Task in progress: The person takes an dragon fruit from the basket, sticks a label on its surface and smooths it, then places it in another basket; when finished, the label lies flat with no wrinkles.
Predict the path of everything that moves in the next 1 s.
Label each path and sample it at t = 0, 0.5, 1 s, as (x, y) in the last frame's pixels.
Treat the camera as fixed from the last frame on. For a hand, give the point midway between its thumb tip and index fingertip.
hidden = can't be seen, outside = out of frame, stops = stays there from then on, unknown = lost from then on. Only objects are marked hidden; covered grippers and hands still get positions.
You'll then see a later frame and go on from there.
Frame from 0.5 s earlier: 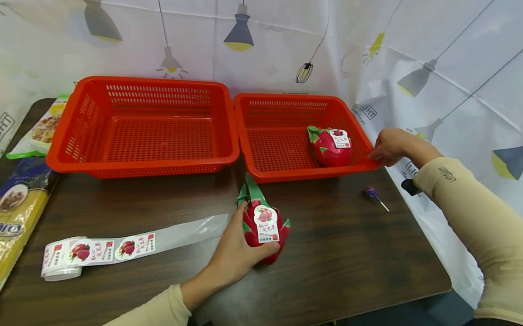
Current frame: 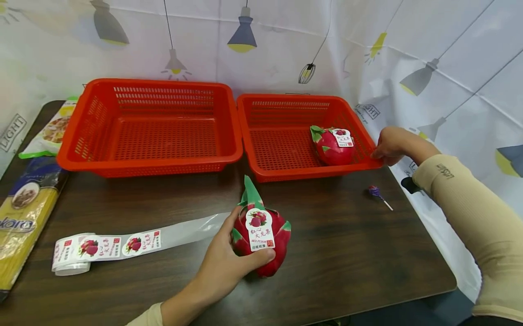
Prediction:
red dragon fruit with white label: (261, 237) (263, 197) (307, 112)
left hand: (265, 220) (273, 179) (317, 104)

